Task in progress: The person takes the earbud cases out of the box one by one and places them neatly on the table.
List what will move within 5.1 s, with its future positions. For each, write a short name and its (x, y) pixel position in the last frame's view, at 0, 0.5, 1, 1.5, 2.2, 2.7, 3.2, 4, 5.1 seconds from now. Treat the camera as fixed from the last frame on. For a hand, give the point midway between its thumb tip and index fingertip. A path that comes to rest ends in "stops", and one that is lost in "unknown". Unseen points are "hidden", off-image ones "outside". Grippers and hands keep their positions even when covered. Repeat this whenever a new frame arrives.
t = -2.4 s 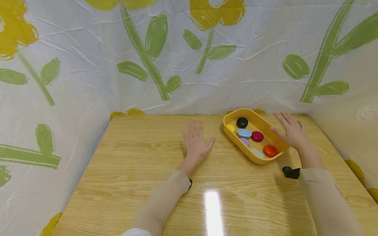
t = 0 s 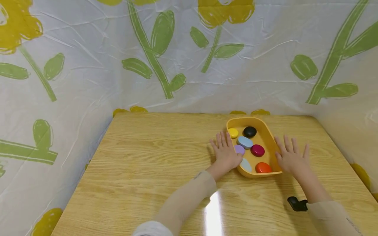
yellow-orange plastic box: (253, 147) (249, 160) (247, 168) (246, 178) stops
purple round earbud case: (239, 149) (233, 160) (230, 169) (228, 177) (228, 177) (233, 178) hidden hidden hidden
yellow round earbud case: (233, 133) (230, 141) (227, 148) (225, 155) stops
magenta round earbud case: (258, 150) (254, 162) (251, 172) (250, 181) stops
orange-red round earbud case: (263, 168) (256, 183) (254, 194) (251, 205) stops
pale gray-blue oval earbud case: (246, 165) (238, 177) (234, 187) (232, 199) stops
light blue oval earbud case: (245, 142) (241, 153) (238, 161) (239, 167) stops
black oval earbud case: (250, 132) (248, 142) (246, 149) (245, 156) stops
right hand: (280, 144) (279, 159) (277, 168) (276, 177) (271, 166) (272, 166) unknown

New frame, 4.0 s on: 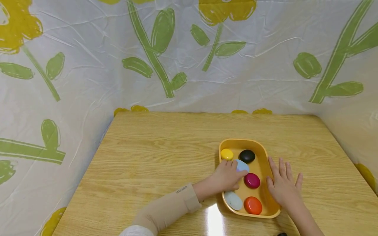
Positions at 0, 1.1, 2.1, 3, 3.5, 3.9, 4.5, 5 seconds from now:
left hand: (248, 180) (216, 150) (230, 143) (245, 159) (241, 158) (244, 158) (235, 145) (212, 143)

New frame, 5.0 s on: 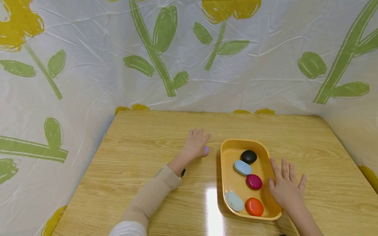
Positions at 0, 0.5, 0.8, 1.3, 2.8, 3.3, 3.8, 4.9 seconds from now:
magenta round earbud case: (254, 182) (254, 182) (254, 182) (254, 182) (255, 183) (254, 183) (244, 164) (171, 140)
left hand: (213, 143) (199, 146) (198, 147) (204, 143) (266, 186) (265, 186) (254, 166) (181, 139)

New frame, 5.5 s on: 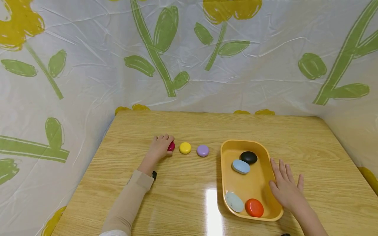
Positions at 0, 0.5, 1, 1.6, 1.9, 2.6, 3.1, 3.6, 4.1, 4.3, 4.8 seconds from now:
orange-red round earbud case: (255, 208) (255, 208) (255, 208) (255, 209) (256, 210) (256, 200) (218, 158) (168, 139) (151, 142) (152, 145) (155, 146)
left hand: (180, 146) (182, 144) (224, 154) (267, 210) (267, 215) (266, 205) (229, 159) (179, 139) (162, 141) (162, 143) (164, 145)

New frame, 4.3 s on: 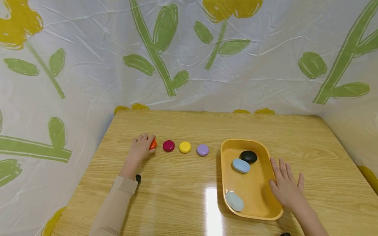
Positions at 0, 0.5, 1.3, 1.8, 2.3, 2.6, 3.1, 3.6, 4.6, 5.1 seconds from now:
left hand: (162, 143) (164, 145) (191, 139) (241, 176) (250, 202) (252, 205) (253, 203) (252, 201) (225, 158) (217, 166)

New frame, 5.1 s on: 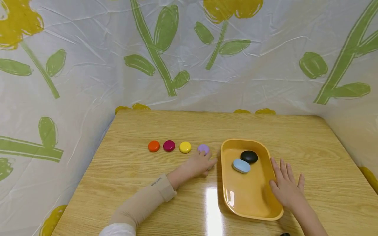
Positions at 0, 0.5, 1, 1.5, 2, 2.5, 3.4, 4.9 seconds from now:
light blue oval earbud case: (241, 166) (241, 166) (241, 166) (241, 166) (246, 170) (246, 172) (206, 155) (188, 167)
left hand: (218, 166) (218, 167) (237, 156) (255, 168) (257, 172) (256, 172) (215, 156) (217, 152)

